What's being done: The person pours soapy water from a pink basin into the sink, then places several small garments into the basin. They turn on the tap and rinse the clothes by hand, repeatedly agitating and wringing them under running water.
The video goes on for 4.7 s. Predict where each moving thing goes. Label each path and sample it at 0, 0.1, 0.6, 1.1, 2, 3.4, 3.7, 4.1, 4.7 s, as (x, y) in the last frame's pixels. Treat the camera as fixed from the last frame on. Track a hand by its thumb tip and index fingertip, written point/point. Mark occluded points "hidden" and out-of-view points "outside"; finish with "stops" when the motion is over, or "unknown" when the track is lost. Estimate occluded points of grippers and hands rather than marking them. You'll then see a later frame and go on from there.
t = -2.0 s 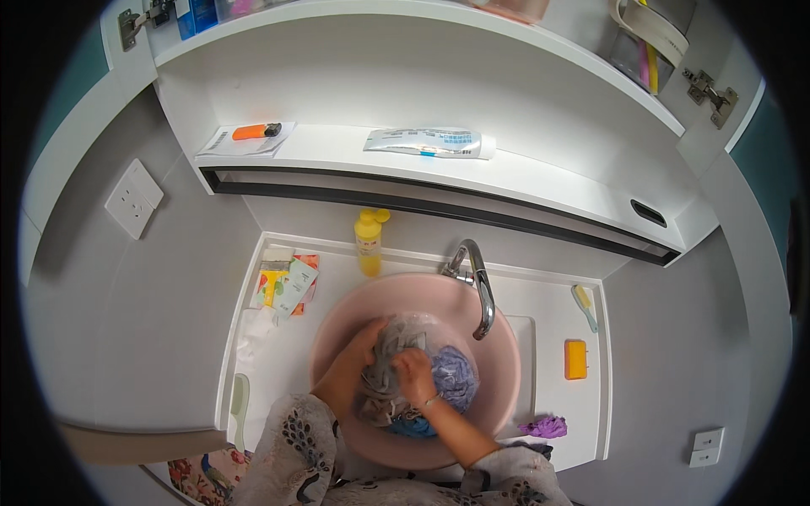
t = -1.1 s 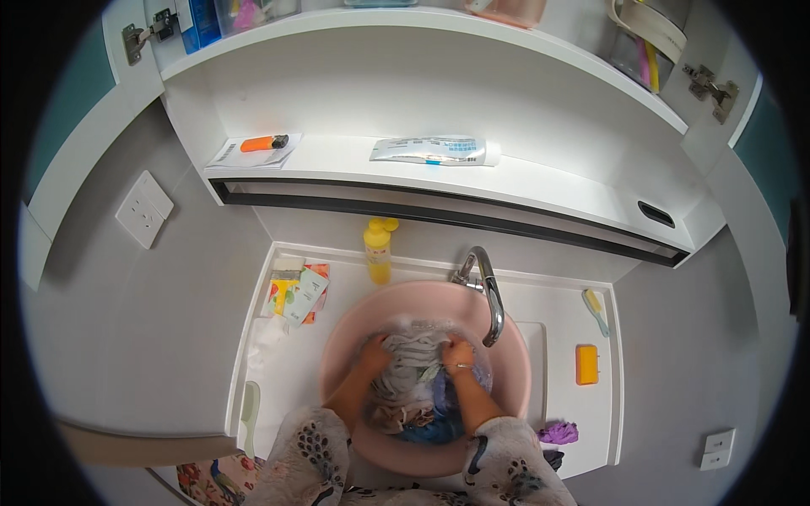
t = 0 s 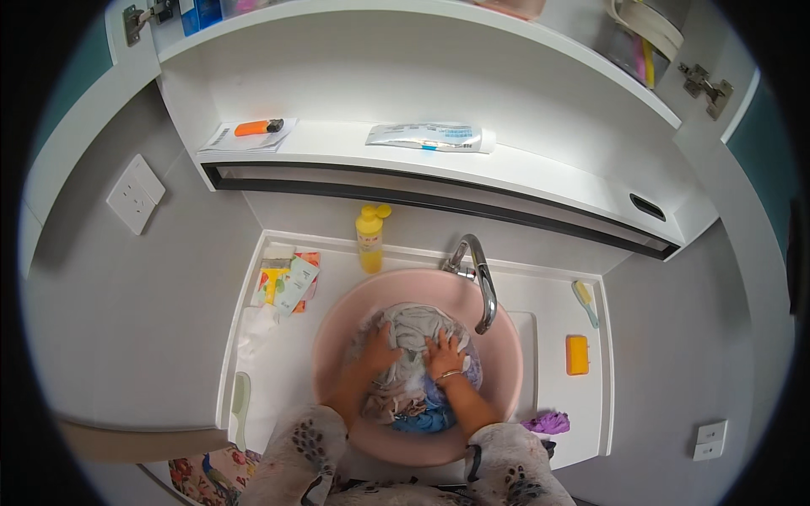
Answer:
gray garment: (413, 342) (409, 342) (401, 354) (416, 347) (413, 348) (421, 342) (420, 345) (420, 364) (397, 354)
left hand: (397, 347)/(384, 322) (393, 350)/(384, 322) (394, 356)/(412, 335) (392, 336)/(388, 322) (396, 358)/(396, 328) (404, 354)/(400, 327) (391, 344)/(392, 317) (385, 334)/(381, 331) (385, 329)/(388, 322)
right hand: (426, 351)/(433, 336) (421, 357)/(426, 344) (417, 357)/(420, 326) (454, 346)/(451, 323) (433, 355)/(432, 339) (447, 342)/(451, 328) (446, 357)/(440, 344) (455, 348)/(456, 342) (414, 347)/(415, 337)

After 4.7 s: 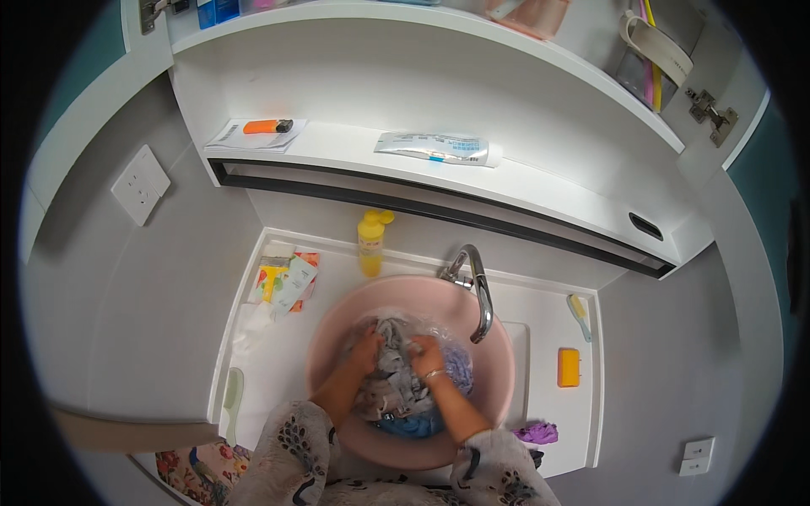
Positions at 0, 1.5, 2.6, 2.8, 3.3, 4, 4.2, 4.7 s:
gray garment: (394, 358) (402, 352) (400, 351) (404, 351) (394, 351) (408, 349) (417, 339) (399, 348)
left hand: (384, 333)/(386, 326) (388, 318)/(397, 321) (386, 322)/(390, 318) (392, 327)/(398, 322) (375, 355)/(365, 335) (410, 328)/(406, 311) (394, 326)/(384, 310) (384, 339)/(381, 327)
right hand: (411, 353)/(412, 343) (395, 360)/(399, 353) (389, 367)/(392, 354) (385, 366)/(391, 362) (428, 341)/(442, 323) (423, 362)/(421, 351) (447, 341)/(449, 332) (426, 349)/(425, 340)

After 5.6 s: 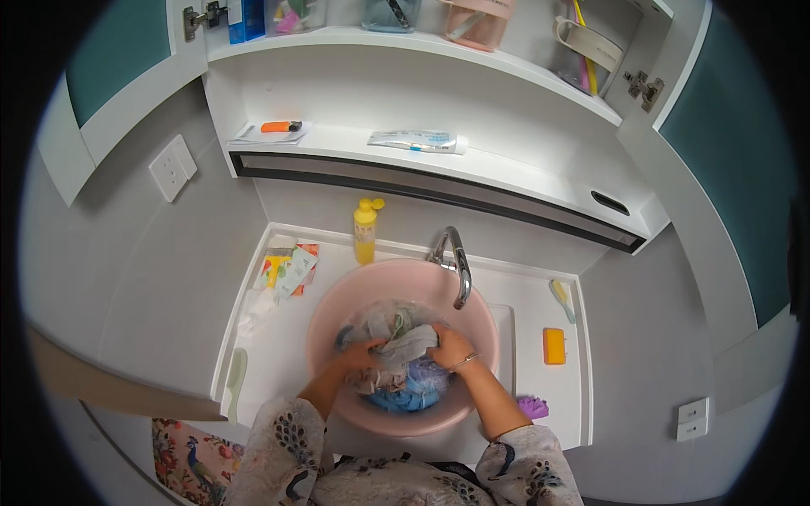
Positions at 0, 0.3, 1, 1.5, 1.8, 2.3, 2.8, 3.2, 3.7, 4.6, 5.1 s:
gray garment: (406, 344) (413, 324) (414, 323) (410, 363) (406, 351) (395, 347) (403, 357) (404, 348) (411, 355) (408, 349) (429, 386)
left hand: (377, 354)/(383, 341) (378, 322)/(391, 323) (380, 334)/(414, 339) (394, 348)/(406, 349) (393, 358)/(401, 352) (388, 363)/(385, 344) (408, 390)/(403, 334) (375, 362)/(392, 349) (404, 384)/(403, 342) (390, 359)/(398, 357) (410, 383)/(423, 393)
right hand: (428, 350)/(429, 333) (431, 329)/(434, 308) (429, 268)/(439, 262) (426, 360)/(429, 341) (427, 365)/(435, 322) (407, 355)/(397, 328) (418, 366)/(406, 333) (432, 360)/(433, 310) (444, 348)/(418, 328) (443, 356)/(435, 320) (453, 368)/(421, 367)

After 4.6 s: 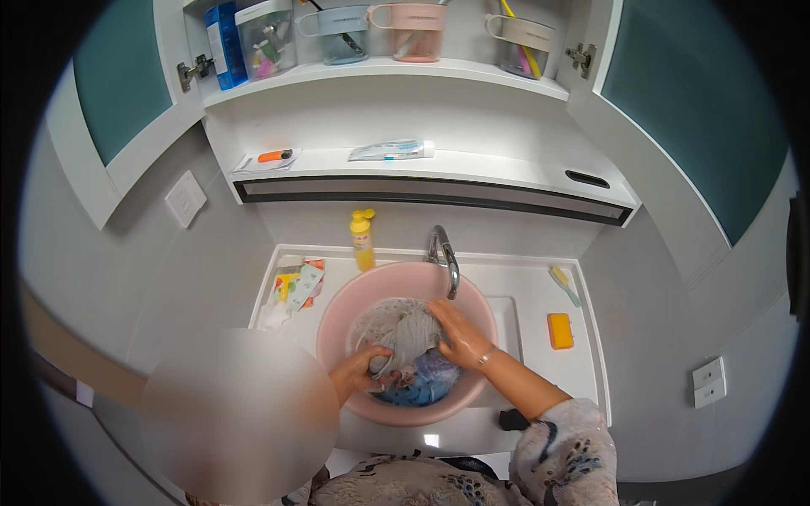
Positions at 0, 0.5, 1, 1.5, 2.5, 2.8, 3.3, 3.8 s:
gray garment: (409, 340) (425, 370) (411, 352) (409, 343) (422, 375) (409, 356) (399, 331) (397, 342)
left hand: (393, 351)/(403, 351) (407, 367)/(423, 379) (412, 374)/(402, 341) (416, 361)/(401, 337) (414, 401)/(418, 365) (415, 379)/(403, 344) (402, 351)/(389, 327) (405, 360)/(389, 334)
right hand: (442, 345)/(429, 309) (447, 351)/(411, 348) (431, 340)/(408, 325) (419, 332)/(411, 322) (439, 367)/(404, 353) (423, 345)/(404, 334) (409, 325)/(403, 314) (413, 339)/(403, 324)

